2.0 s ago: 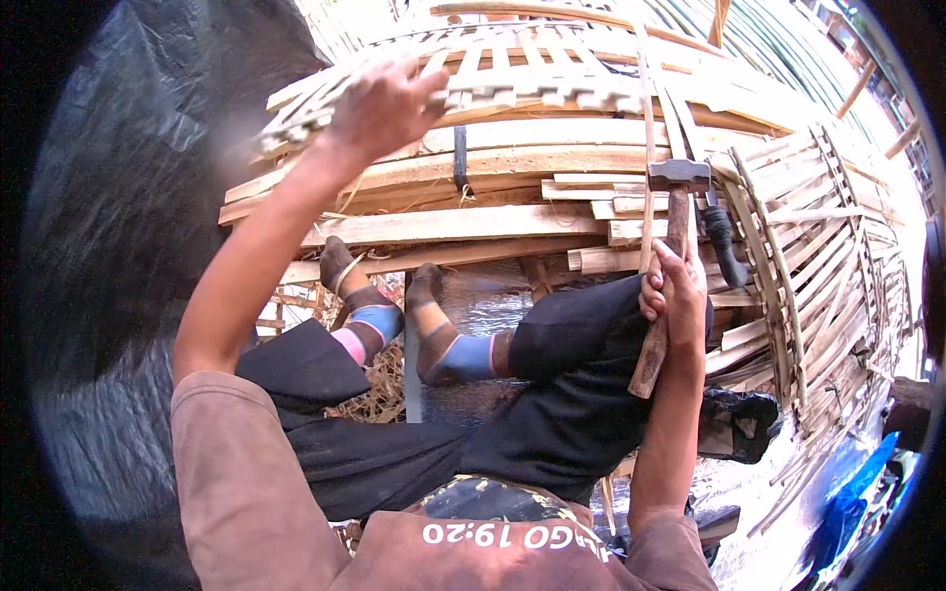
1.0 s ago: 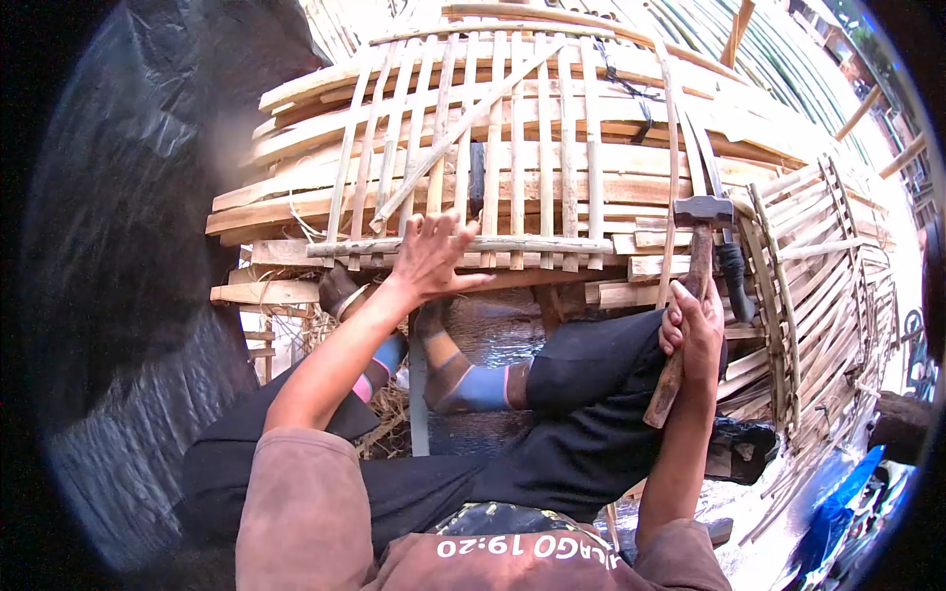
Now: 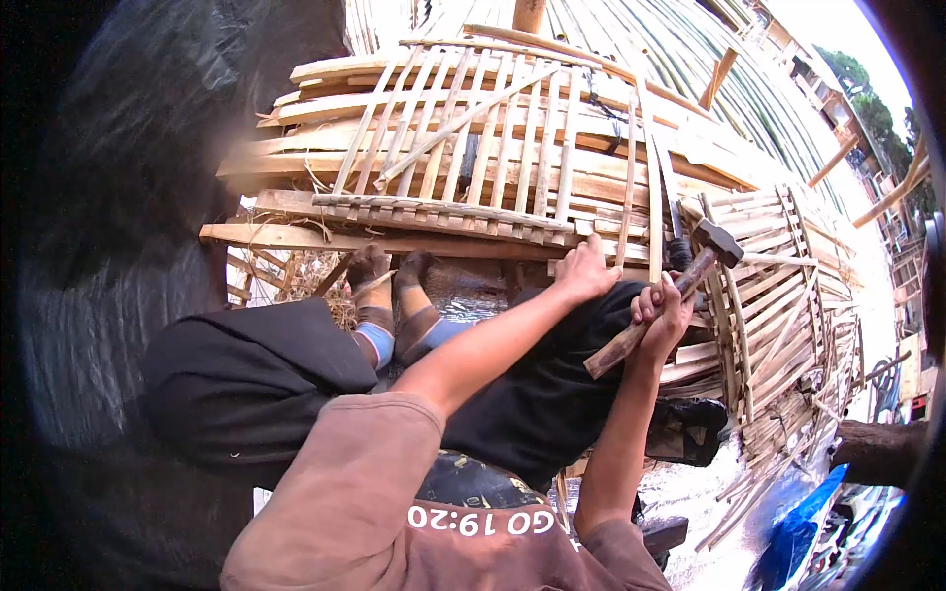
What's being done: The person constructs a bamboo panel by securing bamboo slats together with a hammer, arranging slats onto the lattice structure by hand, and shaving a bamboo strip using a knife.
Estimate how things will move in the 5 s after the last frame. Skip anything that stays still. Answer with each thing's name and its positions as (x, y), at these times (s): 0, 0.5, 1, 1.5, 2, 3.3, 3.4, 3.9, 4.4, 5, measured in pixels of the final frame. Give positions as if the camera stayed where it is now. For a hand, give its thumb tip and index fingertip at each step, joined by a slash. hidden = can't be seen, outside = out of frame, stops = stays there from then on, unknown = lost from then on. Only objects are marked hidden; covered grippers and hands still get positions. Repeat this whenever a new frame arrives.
wooden-handled hammer: (686, 281) (676, 272) (667, 275) (648, 255) (639, 247) (620, 175) (618, 178) stops
thin bamboo strip: (631, 177) (635, 155) (541, 72) (506, 117) (505, 116) (492, 129) (490, 132) (490, 132) (502, 124) (500, 127)
left hand: (619, 270)/(592, 245) (619, 258)/(606, 237) (499, 128)/(507, 104) (438, 172)/(450, 151) (445, 169)/(453, 153) (439, 159)/(455, 142) (418, 164)/(430, 151) (367, 191)/(380, 172) (451, 208)/(430, 169) (447, 229)/(423, 188)
right hand: (669, 279)/(676, 271) (658, 271)/(664, 263) (652, 275)/(660, 261) (628, 258)/(637, 249) (620, 249)/(626, 245) (610, 184)/(619, 177) (612, 186)/(624, 176) (602, 170)/(622, 156) (524, 142)/(524, 112) (485, 136)/(497, 112)

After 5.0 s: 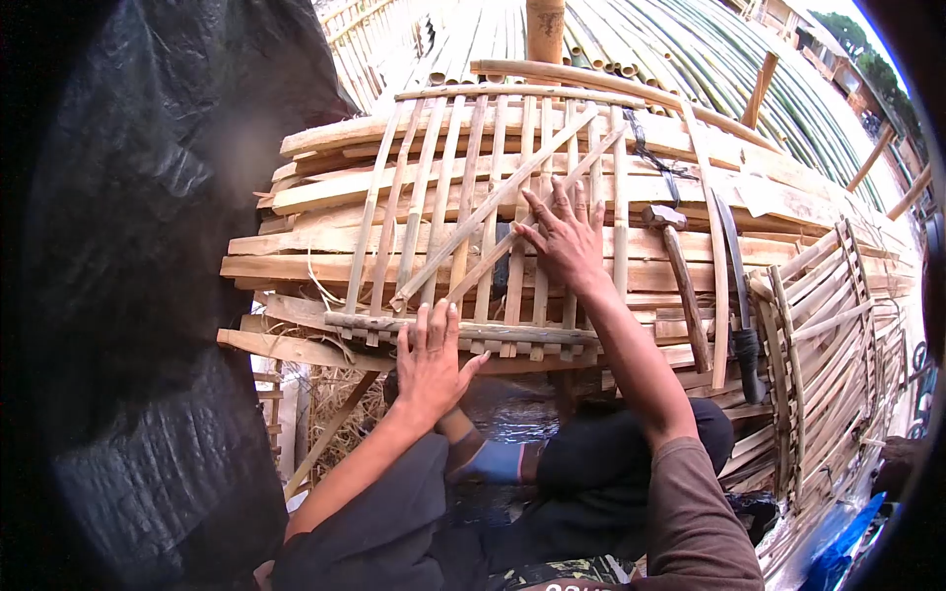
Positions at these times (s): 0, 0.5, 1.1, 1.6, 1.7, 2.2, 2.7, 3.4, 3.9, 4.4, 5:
thin bamboo strip: (535, 216) (520, 228) (527, 224) (529, 219) (526, 223) (511, 237) (516, 233) stops
left hand: (484, 358)/(449, 309) (487, 380)/(464, 324) (470, 375)/(436, 326) (465, 377)/(435, 324) (464, 380)/(437, 327) (468, 393)/(465, 351) (460, 385)/(453, 351) (433, 383)/(423, 333) stops

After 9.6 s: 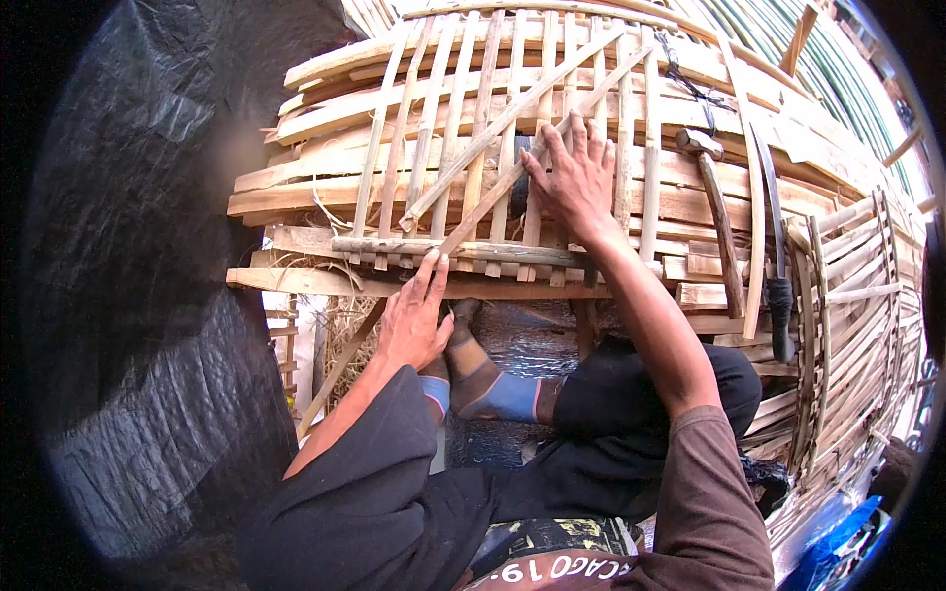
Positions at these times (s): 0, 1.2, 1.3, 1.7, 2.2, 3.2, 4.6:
left hand: (448, 316)/(442, 256) (447, 316)/(441, 256) (447, 317)/(441, 257) (448, 316)/(441, 256) (447, 315)/(443, 258) (429, 347)/(427, 305) (449, 277)/(453, 266)

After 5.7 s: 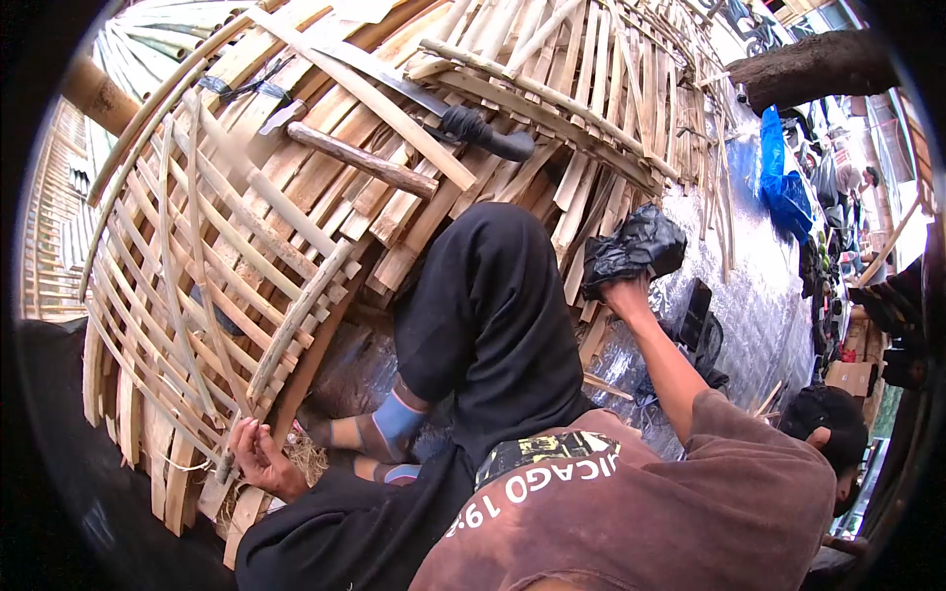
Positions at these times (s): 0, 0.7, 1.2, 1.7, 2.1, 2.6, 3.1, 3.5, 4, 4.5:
thin bamboo strip: (198, 266) (199, 265) (191, 257) (193, 245) (195, 240) (192, 248) (195, 254) (198, 260) (200, 312) (183, 328)
black plastic bag: (633, 251) (629, 254) (629, 255) (633, 254) (638, 269) (636, 272) (635, 264) stops
left hand: (259, 434)/(251, 423) (268, 427)/(261, 418) (264, 420)/(259, 411) (262, 422)/(258, 412) (263, 423)/(256, 411) (262, 426)/(257, 416) (265, 428)/(259, 418) (267, 428)/(260, 419) (263, 430)/(251, 421) (242, 450)/(226, 446)
right hand: (598, 278)/(604, 250) (595, 283)/(594, 273) (631, 310)/(639, 253) (637, 303)/(638, 284) (642, 316)/(644, 304) (603, 299)/(606, 284) (609, 297)/(612, 281) (616, 295)/(615, 281) (452, 280)/(451, 265) (238, 410)/(231, 407)

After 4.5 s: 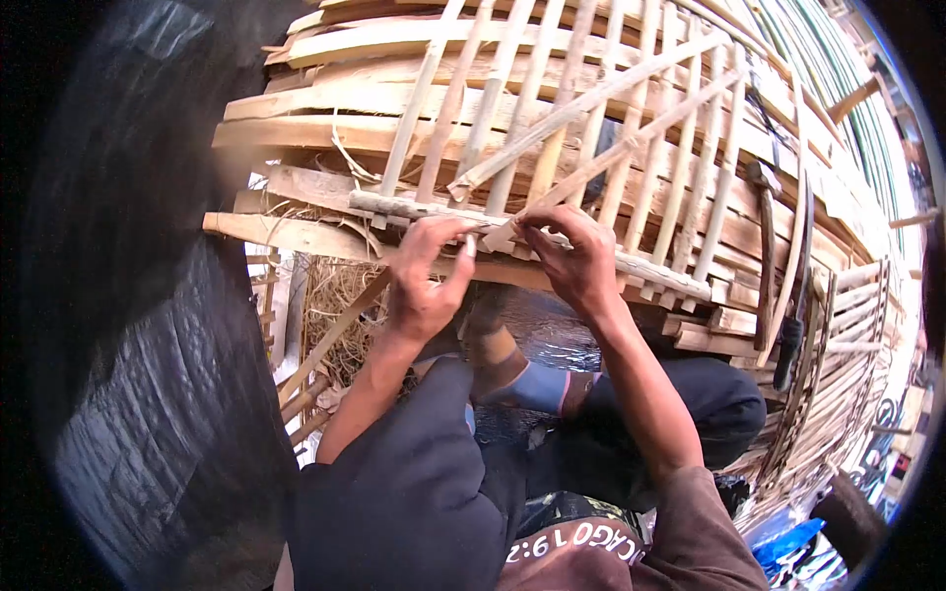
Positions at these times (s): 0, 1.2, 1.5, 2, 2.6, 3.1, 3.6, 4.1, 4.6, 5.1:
wooden-handled hammer: (767, 239) (767, 239) (767, 239) (767, 239) (767, 225) (779, 209) (819, 201) (838, 194) (564, 253) (553, 254)
thin bamboo strip: (628, 145) (612, 148) (619, 146) (634, 143) (632, 152) (631, 164) (636, 155) (615, 162) (622, 160) (613, 168)
left hand: (466, 247)/(465, 223) (486, 247)/(456, 201) (501, 238)/(468, 192) (503, 236)/(453, 193) (509, 229)/(493, 213) (510, 228)/(496, 214) (509, 229)/(495, 215) (507, 226)/(494, 208) (511, 225)/(485, 205) (513, 227)/(482, 209)
right hand: (526, 231)/(528, 222) (517, 232)/(510, 224) (512, 236)/(507, 228) (515, 254)/(505, 234) (737, 287)/(763, 250) (785, 257)/(789, 244) (819, 242)/(827, 236) (820, 235)/(822, 233) (603, 336)/(618, 306) (583, 337)/(600, 302)

